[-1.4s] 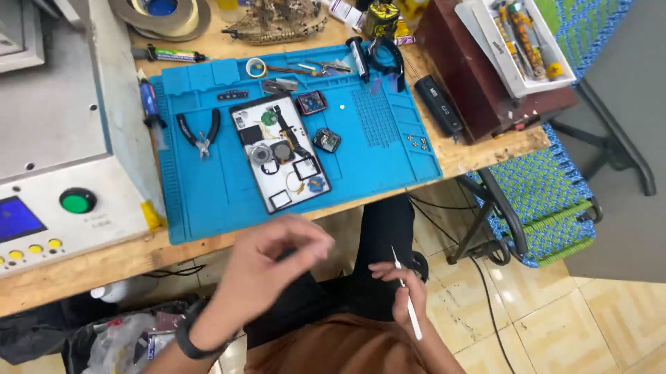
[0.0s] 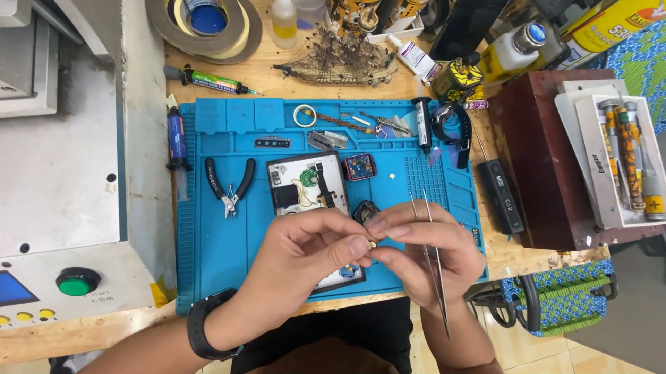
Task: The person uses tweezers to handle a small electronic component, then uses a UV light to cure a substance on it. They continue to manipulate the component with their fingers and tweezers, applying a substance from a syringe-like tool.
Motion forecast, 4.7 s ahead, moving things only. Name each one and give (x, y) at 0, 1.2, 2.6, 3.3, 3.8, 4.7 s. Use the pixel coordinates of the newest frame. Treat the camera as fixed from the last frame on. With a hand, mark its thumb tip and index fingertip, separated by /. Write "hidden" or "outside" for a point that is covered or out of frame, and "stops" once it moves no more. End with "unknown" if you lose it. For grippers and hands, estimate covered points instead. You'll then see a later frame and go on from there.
silver metal tweezers: (435, 264) (504, 202) (496, 195) (527, 210) (505, 237) (449, 260)
tiny round gold component: (371, 244) (349, 229) (358, 241) (364, 209) (347, 229) (342, 242)
left hand: (363, 244)/(372, 242) (346, 226)/(351, 227) (356, 236)/(361, 237) (358, 212)/(365, 211) (346, 229)/(352, 221) (332, 252)/(335, 240)
right hand: (371, 256)/(395, 232) (467, 174)/(454, 175) (460, 174)/(452, 168) (491, 178)/(469, 182) (472, 235)/(423, 218) (420, 265)/(388, 241)

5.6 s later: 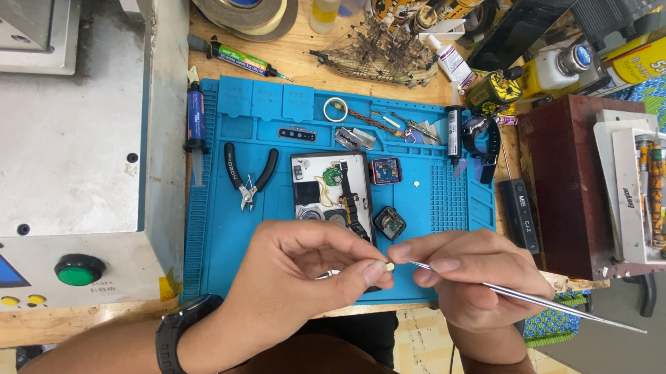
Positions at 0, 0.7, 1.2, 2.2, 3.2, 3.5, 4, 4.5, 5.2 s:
silver metal tweezers: (522, 296) (522, 290) (522, 289) (521, 295) (529, 308) (528, 308) (522, 301) stops
right hand: (484, 294)/(439, 265) (480, 290)/(439, 261) (486, 289)/(440, 263) (494, 293)/(444, 268) (492, 313)/(444, 287) (492, 311)/(442, 288) (493, 305)/(447, 277) (491, 309)/(447, 276) (491, 302)/(446, 274)

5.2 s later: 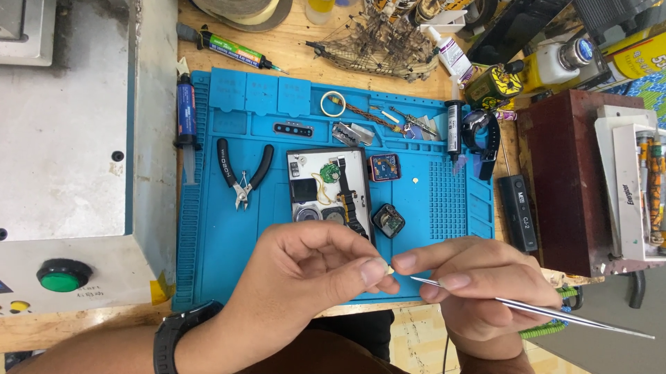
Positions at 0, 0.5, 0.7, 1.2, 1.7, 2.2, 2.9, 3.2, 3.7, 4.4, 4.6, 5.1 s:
silver metal tweezers: (531, 308) (524, 307) (524, 305) (519, 305) (504, 313) stops
tiny round gold component: (389, 270) (392, 274) (391, 274) (377, 254) (379, 265) (382, 267) stops
left hand: (377, 268)/(381, 266) (378, 272)/(384, 269) (377, 271)/(384, 267) (367, 251)/(376, 252) (369, 262)/(377, 261) (373, 263)/(378, 264) stops
right hand: (497, 309)/(448, 279) (491, 312)/(445, 280) (493, 309)/(447, 280) (482, 304)/(441, 275) (462, 302)/(431, 277) (467, 314)/(427, 280) (465, 314)/(426, 280) (459, 308)/(430, 279) (458, 306)/(432, 277) (455, 303)/(428, 279) (463, 312)/(426, 281) (460, 304)/(428, 279)

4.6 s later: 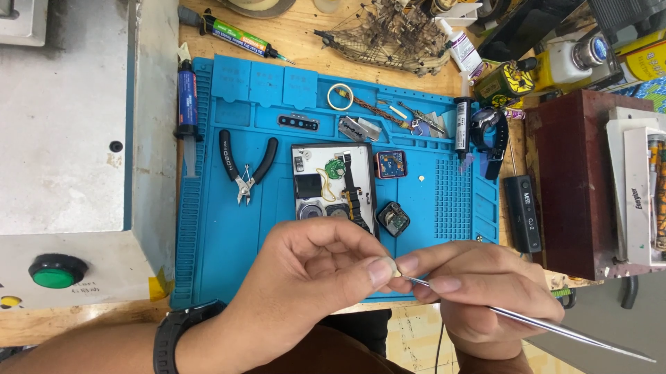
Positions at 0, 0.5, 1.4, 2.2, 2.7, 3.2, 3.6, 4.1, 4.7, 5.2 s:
right hand: (481, 319)/(439, 284) (477, 310)/(440, 282) (473, 301)/(440, 283) (484, 312)/(440, 283) (484, 315)/(440, 281) (483, 315)/(440, 281) (483, 313)/(439, 279) (483, 315)/(436, 281) (482, 315)/(435, 281) (474, 314)/(436, 277)

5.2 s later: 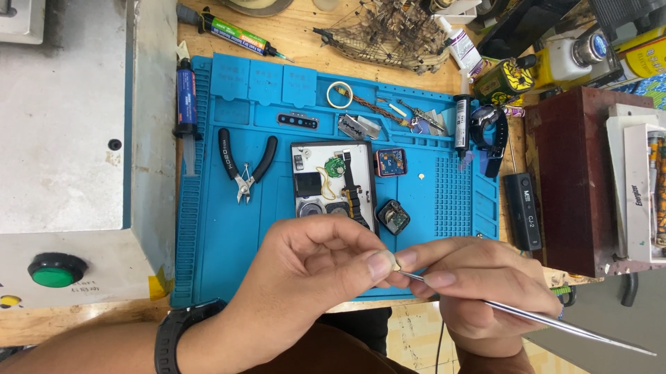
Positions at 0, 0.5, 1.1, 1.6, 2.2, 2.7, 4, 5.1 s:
silver metal tweezers: (523, 314) (522, 312) (516, 291) (430, 258) stops
tiny round gold component: (395, 265) (394, 263) (364, 189) (400, 187) (395, 211) (389, 215) (377, 205) (377, 206)
yellow and black UV lamp: (505, 81) (505, 81) (505, 81) (505, 81) (506, 83) (458, 181) (451, 204) (447, 206)
left hand: (382, 263)/(392, 259) (382, 260)/(388, 262) (364, 191)/(362, 186) (399, 189)/(398, 181) (387, 211)/(392, 210) (387, 216)/(381, 211) (369, 205)/(376, 189) (372, 207)/(375, 194)
right hand: (474, 311)/(436, 275) (481, 314)/(434, 276) (485, 236)/(489, 226) (474, 231)/(460, 223) (493, 87)/(543, 62) (454, 201)/(510, 142) (440, 234)/(478, 160) (436, 235)/(474, 167)

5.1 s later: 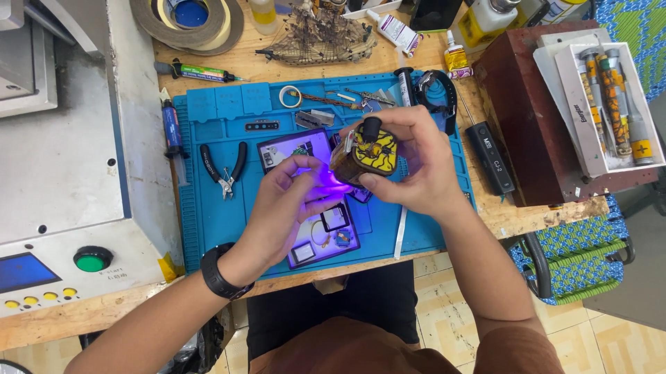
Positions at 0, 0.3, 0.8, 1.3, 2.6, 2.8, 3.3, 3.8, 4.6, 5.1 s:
right hand: (356, 177)/(370, 115) (355, 176)/(371, 116) (360, 176)/(376, 115) (359, 175)/(376, 116) (357, 176)/(375, 116) (358, 176)/(375, 116) (359, 177)/(378, 117) (359, 177)/(376, 117) (359, 177)/(376, 117) (363, 175)/(377, 101)

